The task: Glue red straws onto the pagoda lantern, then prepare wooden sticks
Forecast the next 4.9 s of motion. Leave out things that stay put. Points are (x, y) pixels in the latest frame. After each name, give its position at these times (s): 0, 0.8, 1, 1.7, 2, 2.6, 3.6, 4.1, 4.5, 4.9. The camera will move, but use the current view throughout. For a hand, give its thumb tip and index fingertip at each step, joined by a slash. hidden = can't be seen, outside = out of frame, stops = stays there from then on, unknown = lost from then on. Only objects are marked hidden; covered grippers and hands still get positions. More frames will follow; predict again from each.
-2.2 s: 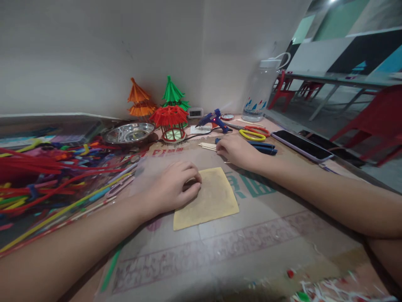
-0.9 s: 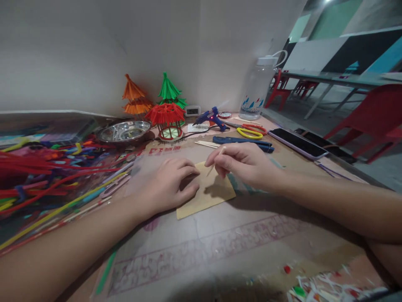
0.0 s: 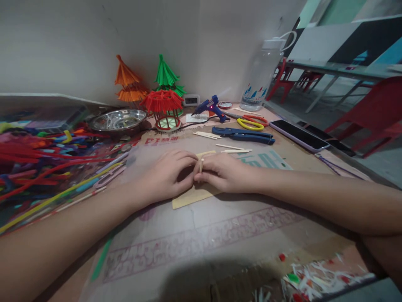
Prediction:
thin wooden stick: (201, 169) (206, 153) (207, 151) (192, 163) (200, 176) (199, 175) (208, 152) (206, 172) (206, 174) (202, 177)
left hand: (196, 177)/(197, 174) (195, 170)/(198, 170) (195, 167)/(194, 168) (190, 166)/(194, 162) (196, 171)/(197, 166) (194, 167)/(197, 165) (197, 166)/(192, 171) (192, 178)/(194, 176) stops
right hand: (197, 174)/(200, 181) (196, 158)/(201, 157) (202, 154)/(206, 152) (198, 171)/(202, 170) (194, 179)/(198, 183) (193, 175)/(195, 185) (205, 148)/(205, 157) (199, 176)/(205, 184) (197, 177)/(202, 185) (196, 178)/(202, 186)

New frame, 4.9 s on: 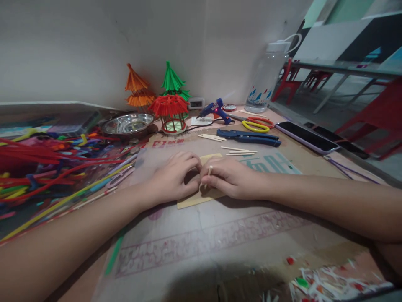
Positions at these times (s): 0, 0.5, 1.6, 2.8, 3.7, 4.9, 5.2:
yellow sandpaper sheet: (202, 185) (203, 184) (206, 195) (205, 195) (207, 197) (205, 195) (204, 194)
thin wooden stick: (207, 179) (207, 178) (218, 158) (217, 156) (218, 160) (214, 157) (216, 160)
left hand: (200, 180)/(200, 177) (200, 180)/(199, 177) (207, 187)/(212, 175) stops
right hand: (202, 179)/(208, 188) (200, 180)/(207, 189) (211, 157)/(217, 165) (209, 160)/(216, 168) (209, 159)/(217, 166) (207, 159)/(213, 165) (207, 159)/(213, 166)

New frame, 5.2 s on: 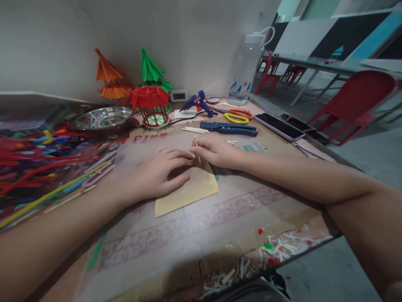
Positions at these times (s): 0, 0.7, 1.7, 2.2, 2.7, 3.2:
thin wooden stick: (198, 151) (199, 142) (195, 152) stops
pile of straw scraps: (286, 247) (286, 247) (289, 267) outside outside (341, 283)
left hand: (190, 176)/(195, 167) (190, 174)/(196, 165) (184, 162)/(179, 167) stops
right hand: (189, 151)/(196, 157) (189, 139)/(196, 142) (301, 236)/(279, 236) (243, 285)/outside (247, 281)/outside (370, 293)/(343, 278)

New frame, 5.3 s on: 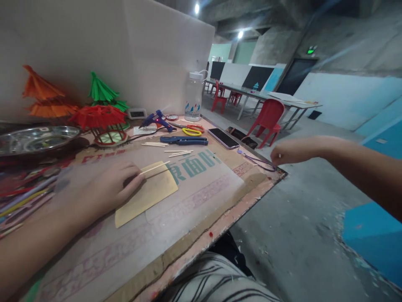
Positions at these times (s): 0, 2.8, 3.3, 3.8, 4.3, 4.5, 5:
thin wooden stick: (154, 168) hidden hidden (152, 158) (158, 147) (155, 151) (156, 157)
right hand: (273, 165)/(278, 168) (148, 164)/(152, 167) unknown

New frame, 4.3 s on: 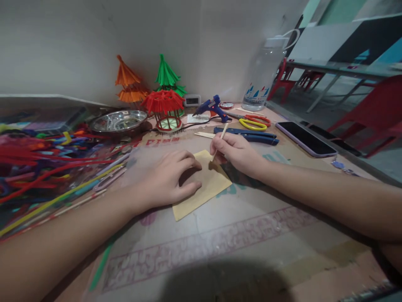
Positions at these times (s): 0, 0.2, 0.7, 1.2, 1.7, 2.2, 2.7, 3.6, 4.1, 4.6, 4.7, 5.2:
thin wooden stick: (219, 142) (214, 146) (214, 155) (209, 164) (210, 158) (209, 154) (209, 155) (208, 157) (214, 149) (209, 168) (209, 172) (209, 161)
left hand: (199, 182)/(200, 171) (200, 183)/(200, 172) (200, 183)/(201, 170) (200, 183)/(201, 174) (201, 181)/(201, 172) (204, 177)/(201, 174) (204, 177)/(201, 175) (203, 175)/(202, 174) (201, 175)/(202, 174) (199, 185)/(201, 176) stops
right hand: (208, 137)/(212, 152) (204, 142)/(210, 152) (202, 156)/(212, 163) (202, 170)/(208, 176) (199, 157)/(207, 167) (199, 152)/(206, 158) (199, 153)/(205, 160) (196, 155)/(205, 160) (200, 149)/(210, 157) (201, 178)/(208, 180) (201, 179)/(208, 181) (201, 167)/(204, 171)

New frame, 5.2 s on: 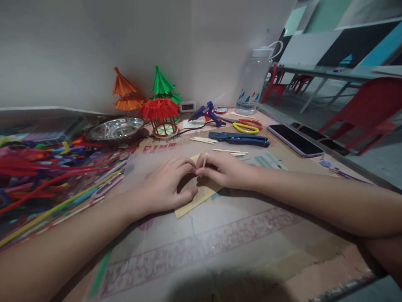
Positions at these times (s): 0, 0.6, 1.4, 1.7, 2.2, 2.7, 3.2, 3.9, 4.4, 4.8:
thin wooden stick: (203, 165) (226, 149) stops
thin wooden stick: hidden (208, 141) (206, 140) (206, 134) (204, 135) (187, 160) (192, 165) (203, 157) (204, 155) (201, 171)
left hand: (195, 190)/(196, 179) (195, 189)/(199, 177) (195, 189)/(198, 178) (195, 180)/(191, 179) (193, 180)/(192, 179) (187, 163)/(185, 164) (190, 172)/(187, 181) (191, 174)/(196, 179) (192, 173)/(193, 178) (195, 191)/(198, 179)
right hand: (196, 171)/(199, 174) (228, 145)/(227, 151) (213, 141)/(213, 141) (211, 138)/(207, 135) (206, 149)/(209, 151) (200, 156)/(201, 157) (192, 158)/(195, 162) (196, 147)/(199, 159) (197, 149)/(203, 155) (193, 175)/(201, 181)

